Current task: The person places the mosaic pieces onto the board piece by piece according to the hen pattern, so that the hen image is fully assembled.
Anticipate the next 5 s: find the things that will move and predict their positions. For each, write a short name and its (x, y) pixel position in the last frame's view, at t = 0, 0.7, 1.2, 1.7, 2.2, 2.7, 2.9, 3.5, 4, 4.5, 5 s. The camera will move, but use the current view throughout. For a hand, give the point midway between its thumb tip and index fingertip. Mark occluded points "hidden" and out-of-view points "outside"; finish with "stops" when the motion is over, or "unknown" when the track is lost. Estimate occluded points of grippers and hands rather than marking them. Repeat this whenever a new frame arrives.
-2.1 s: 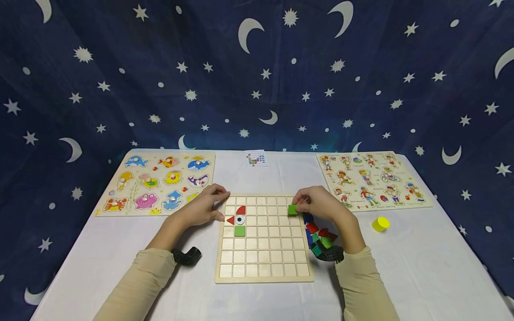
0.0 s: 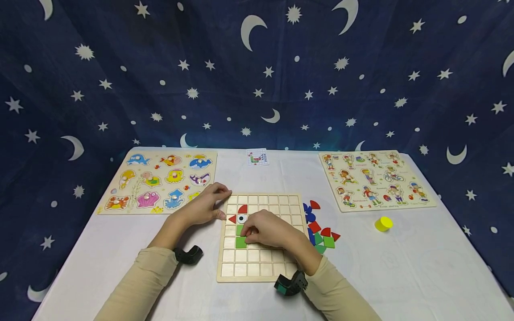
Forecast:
dark green quarter-circle tile: (320, 250) (320, 250) (320, 250) (320, 250) (320, 250) (318, 251) (316, 251) (315, 250) (293, 240) (258, 245) (242, 253)
right hand: (244, 242) (254, 226) (301, 235) (323, 252) (325, 256) (320, 257) (319, 258) (316, 253) (289, 244) (257, 249) (243, 255)

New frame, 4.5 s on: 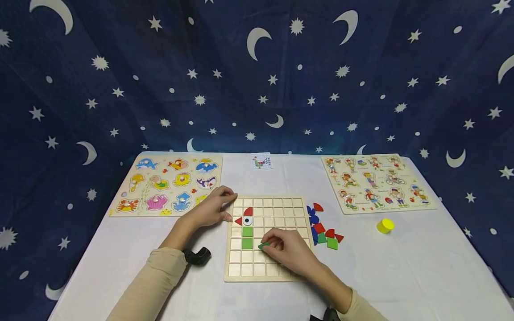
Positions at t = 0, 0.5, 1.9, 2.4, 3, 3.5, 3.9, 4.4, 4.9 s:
dark green quarter-circle tile: (263, 245) (248, 253) stops
light green square tile: (333, 243) (333, 243) (333, 243) (333, 243) (333, 243) (332, 241) (331, 234) (331, 227) (332, 228)
red quarter-circle tile: (329, 233) (329, 233) (329, 233) (329, 233) (329, 233) (330, 229) (331, 226) (329, 219) (327, 215)
right hand: (263, 249) (249, 255) (249, 258) (250, 258) (273, 246) (327, 239) (329, 235) (329, 227) (335, 233)

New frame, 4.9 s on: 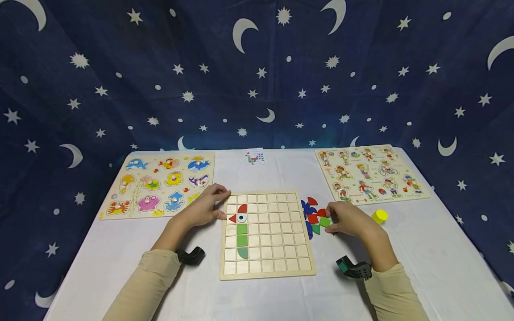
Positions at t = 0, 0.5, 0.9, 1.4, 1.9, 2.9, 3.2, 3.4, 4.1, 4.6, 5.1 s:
light green square tile: (325, 222) (326, 222) (323, 218) (323, 218) (323, 218) (274, 238) (260, 250) (258, 250) stops
right hand: (329, 226) (331, 227) (330, 222) (328, 222) (328, 222) (278, 241) (262, 251) (259, 251) (255, 254) (257, 255) (266, 244)

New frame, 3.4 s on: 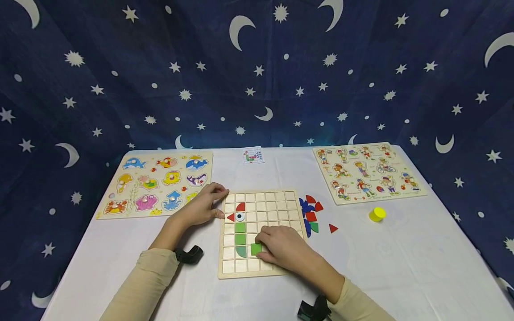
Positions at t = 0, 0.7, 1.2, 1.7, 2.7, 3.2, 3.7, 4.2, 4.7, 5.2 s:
right hand: (258, 250) (254, 253) (255, 254) (264, 243) (320, 229) (323, 229) (323, 229) (323, 229) (323, 227) (313, 224)

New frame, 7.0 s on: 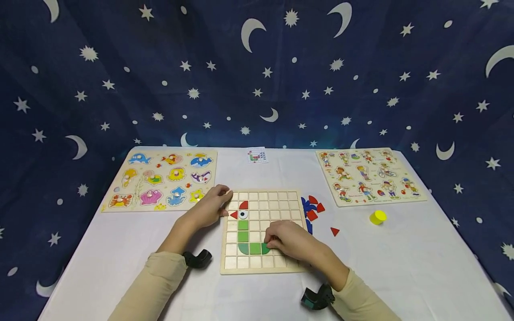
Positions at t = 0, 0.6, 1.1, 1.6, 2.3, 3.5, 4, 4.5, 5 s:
red triangle tile: (335, 232) (335, 232) (335, 232) (335, 232) hidden (334, 224) (324, 220) (279, 237) (255, 259)
right hand: (268, 249) (268, 248) (266, 246) (266, 247) (286, 232) (334, 232) (326, 227) (281, 241) (256, 261)

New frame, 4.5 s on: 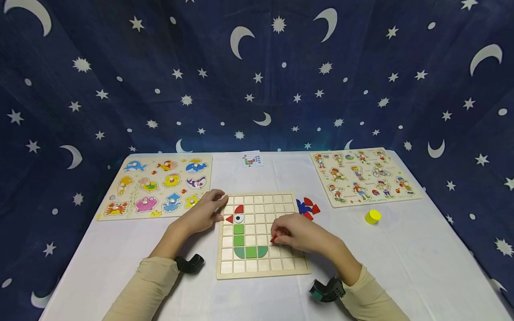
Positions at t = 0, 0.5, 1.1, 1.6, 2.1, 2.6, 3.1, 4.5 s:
red triangle tile: (274, 239) (250, 262) (251, 268) stops
red quarter-circle tile: (316, 209) (316, 209) (316, 209) (316, 209) (316, 209) (315, 208) hidden (281, 214)
right hand: (275, 243) (251, 264) (252, 269) (250, 270) (267, 240) (314, 210) (309, 201) (279, 215)

